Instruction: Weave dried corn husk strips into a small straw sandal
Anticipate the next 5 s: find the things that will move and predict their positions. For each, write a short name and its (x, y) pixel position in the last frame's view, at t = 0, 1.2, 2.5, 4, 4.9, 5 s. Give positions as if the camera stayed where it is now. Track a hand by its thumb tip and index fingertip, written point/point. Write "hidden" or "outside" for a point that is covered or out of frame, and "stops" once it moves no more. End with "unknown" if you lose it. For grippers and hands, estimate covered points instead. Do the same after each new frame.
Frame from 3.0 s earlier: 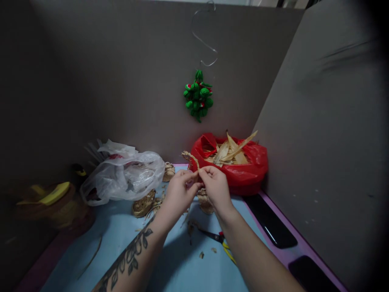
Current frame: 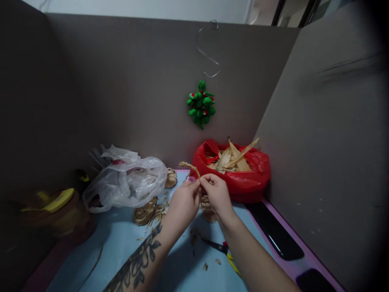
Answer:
twisted corn husk cord: (198, 174) (191, 176) (183, 173) (199, 174) (191, 178) (191, 178)
left hand: (199, 190)/(205, 187) (194, 183)/(193, 189) (185, 175)/(185, 181) (198, 189)/(202, 189) (194, 186)/(194, 191) (195, 185)/(194, 191)
right hand: (200, 178)/(200, 182) (198, 181)/(197, 184) (189, 186)/(184, 185) (200, 179)/(200, 184) (199, 184)/(197, 186) (198, 183)/(197, 187)

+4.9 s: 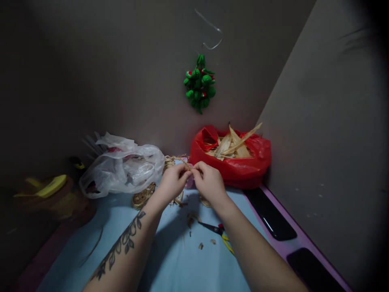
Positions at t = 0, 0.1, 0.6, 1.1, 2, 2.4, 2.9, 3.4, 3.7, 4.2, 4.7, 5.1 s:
twisted corn husk cord: (187, 165) (187, 165) (186, 166) (186, 166) (178, 161) (183, 161) (183, 161) (187, 162) (187, 163) (160, 158) (168, 158) (167, 158)
long dried corn husk: (245, 139) (245, 139) (245, 139) (245, 139) (237, 128) (219, 140) (190, 159) (195, 164) (192, 185) (241, 158) (239, 150) (237, 142)
left hand: (190, 173)/(190, 178) (191, 172)/(190, 178) (187, 166)/(185, 174) (188, 167)/(186, 174) (180, 161)/(176, 171) (185, 162)/(183, 171) (189, 163)/(189, 170) (193, 166)/(191, 175) (195, 167)/(196, 171) (164, 154)/(165, 159) (170, 153)/(171, 159) (165, 154)/(167, 158)
right hand: (195, 171)/(193, 173) (194, 170)/(193, 174) (196, 168)/(193, 169) (203, 165)/(200, 160) (234, 135)/(233, 136) (219, 148)/(221, 143) (195, 172)/(186, 169) (194, 168)/(201, 164) (195, 171)/(202, 166) (246, 154)/(256, 153) unknown

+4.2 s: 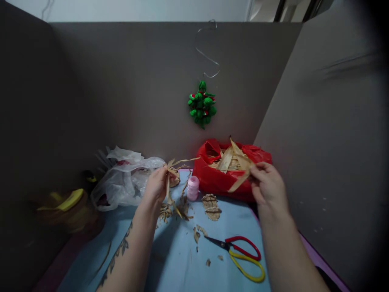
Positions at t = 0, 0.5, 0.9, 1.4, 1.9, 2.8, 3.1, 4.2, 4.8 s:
twisted corn husk cord: (168, 171) (176, 171) (175, 171) (173, 171) (175, 171) (182, 172) (183, 173) (179, 171) (195, 179)
long dried corn husk: (244, 170) (242, 161) (240, 154) stops
narrow corn husk strip: (173, 175) (178, 175) (176, 175) (173, 173) (172, 172) (178, 165) (180, 166) (189, 176) (228, 176)
red and yellow handled scissors: (230, 247) (230, 247) (230, 247) (230, 247) (231, 248) (202, 237) (199, 229) (215, 252) (215, 252)
left hand: (172, 168)/(173, 172) (178, 167)/(179, 172) (173, 167)/(175, 171) (173, 167)/(175, 172) (173, 167)/(176, 172) (186, 174)/(188, 182) (189, 176)/(189, 184) (184, 169)/(186, 172) (203, 182)/(198, 192)

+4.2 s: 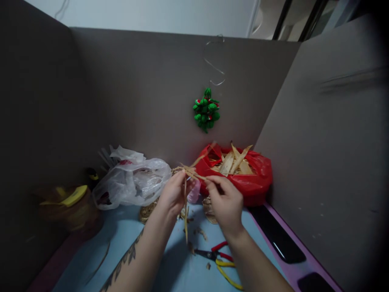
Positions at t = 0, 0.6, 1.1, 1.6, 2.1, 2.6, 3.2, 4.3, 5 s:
twisted corn husk cord: (183, 172) (199, 181) (203, 184) (192, 178) (202, 182) (187, 174) (178, 170) (186, 172) (204, 183)
narrow corn husk strip: (196, 175) (233, 177) (196, 212) (206, 249) (206, 249) (204, 247) (203, 191) (191, 211) (225, 192)
left hand: (189, 170)/(190, 174) (206, 184)/(201, 193) (210, 187)/(207, 197) (196, 179)/(195, 188) (206, 184)/(202, 191) (193, 174)/(189, 181) (178, 168)/(178, 170) (188, 175)/(185, 177) (210, 189)/(205, 196)
right hand: (212, 182)/(207, 180) (265, 169)/(270, 164) (209, 194)/(206, 196) (208, 204)/(205, 205) (212, 188)/(209, 190) outside (215, 194)/(211, 197) (210, 188)/(206, 186) (238, 174)/(240, 177)

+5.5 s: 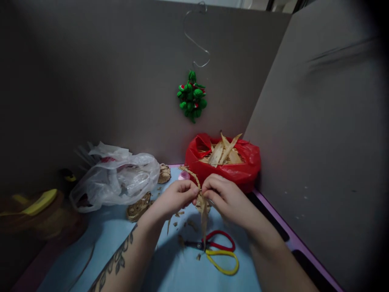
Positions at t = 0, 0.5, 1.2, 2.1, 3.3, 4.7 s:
twisted corn husk cord: (198, 183) (195, 181) (192, 176) stops
narrow corn husk strip: (204, 215) (200, 210) (200, 203) (205, 210) hidden hidden
left hand: (200, 188)/(195, 199) (199, 187)/(193, 199) (196, 179)/(193, 191) (198, 181)/(195, 191) (192, 180)/(193, 186) (190, 182)/(194, 185)
right hand: (207, 192)/(206, 199) (201, 187)/(200, 192) (199, 179)/(197, 180) (197, 182)/(204, 178) (191, 184)/(189, 181) (196, 182)/(197, 188)

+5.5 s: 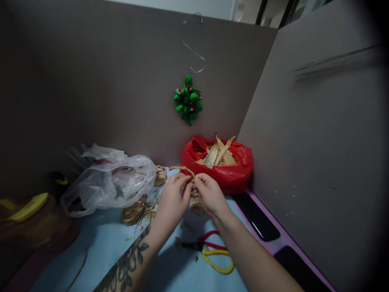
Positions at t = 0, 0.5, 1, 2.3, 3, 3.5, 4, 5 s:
twisted corn husk cord: (193, 176) (190, 178) (186, 177) (194, 176) (191, 178) (188, 178) (184, 177) (188, 175)
left hand: (191, 184)/(194, 180) (189, 183)/(192, 185) (186, 182)/(187, 186) (192, 185)/(193, 191) (191, 185)/(192, 181) (189, 183)/(189, 190) (185, 179)/(184, 185) (187, 182)/(189, 186)
right hand: (194, 178)/(194, 183) (195, 181)/(193, 184) (191, 183)/(191, 184) (197, 180)/(197, 185) (191, 181)/(195, 185) (192, 182)/(191, 186) (187, 188)/(184, 188) (193, 182)/(192, 185)

